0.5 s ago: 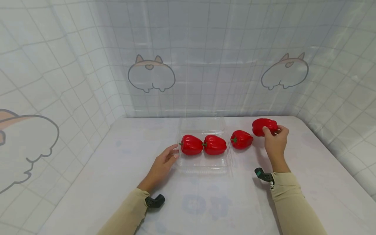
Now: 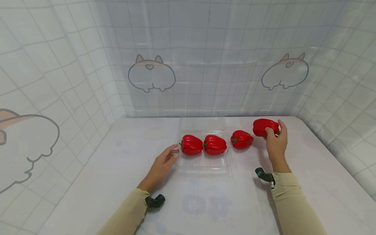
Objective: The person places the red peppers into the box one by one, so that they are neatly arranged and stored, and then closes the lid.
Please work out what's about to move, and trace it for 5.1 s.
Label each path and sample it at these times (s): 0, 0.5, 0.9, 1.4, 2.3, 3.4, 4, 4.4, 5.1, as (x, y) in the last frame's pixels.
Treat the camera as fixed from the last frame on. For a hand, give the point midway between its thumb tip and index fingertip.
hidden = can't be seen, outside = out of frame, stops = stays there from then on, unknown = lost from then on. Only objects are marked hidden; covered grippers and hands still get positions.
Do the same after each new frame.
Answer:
red bell pepper: (266, 128) (264, 127) (264, 125) (263, 125) (262, 125) (250, 124) (244, 124) (236, 128) (220, 135)
right hand: (272, 123) (270, 122) (269, 123) (268, 124) (265, 120) (251, 120) (243, 120) (235, 123) (218, 131)

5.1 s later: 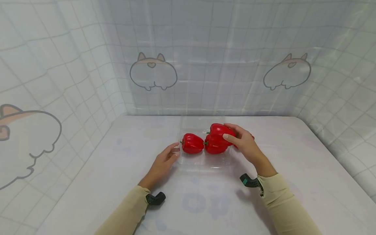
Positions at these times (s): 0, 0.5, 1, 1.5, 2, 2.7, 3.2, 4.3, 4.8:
red bell pepper: (222, 134) (215, 139) (207, 146) (203, 151) (201, 154) (198, 155) (197, 155) stops
right hand: (219, 130) (212, 136) (204, 143) (199, 148) (196, 152) (194, 155) stops

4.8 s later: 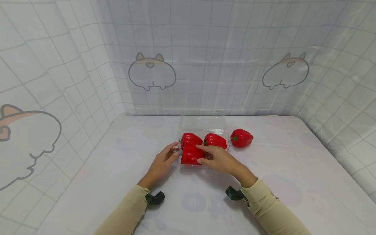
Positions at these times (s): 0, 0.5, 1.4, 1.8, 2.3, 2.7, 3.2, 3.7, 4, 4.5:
right hand: (192, 156) (191, 156) (192, 156) (189, 156) (184, 158) (184, 159) (184, 158) (184, 157) (185, 156) (192, 152)

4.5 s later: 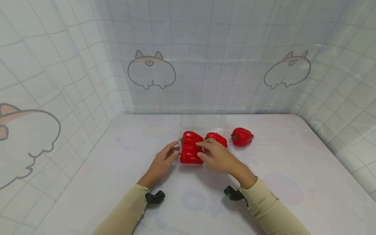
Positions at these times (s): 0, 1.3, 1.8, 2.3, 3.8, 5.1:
right hand: (192, 152) (249, 126) (248, 130) (244, 131) (244, 136) (246, 133)

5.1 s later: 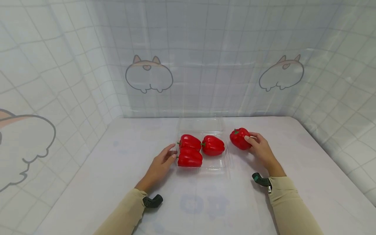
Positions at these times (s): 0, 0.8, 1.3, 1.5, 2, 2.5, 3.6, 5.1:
red bell pepper: (241, 139) (238, 132) (231, 133) (228, 135) (223, 140) (217, 145) (215, 151) (215, 156)
right hand: (243, 135) (239, 128) (232, 130) (228, 133) (221, 139) (212, 144) (206, 152) (209, 158)

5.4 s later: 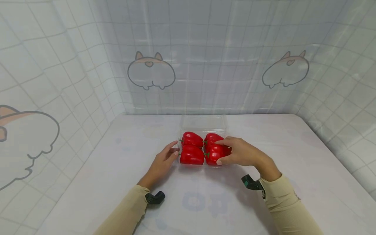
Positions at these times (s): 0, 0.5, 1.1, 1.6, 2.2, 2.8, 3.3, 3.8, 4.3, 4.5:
right hand: (211, 154) (210, 155) (209, 156) (208, 156) (210, 156) (212, 155) (221, 139) (230, 131) (228, 130) (226, 129)

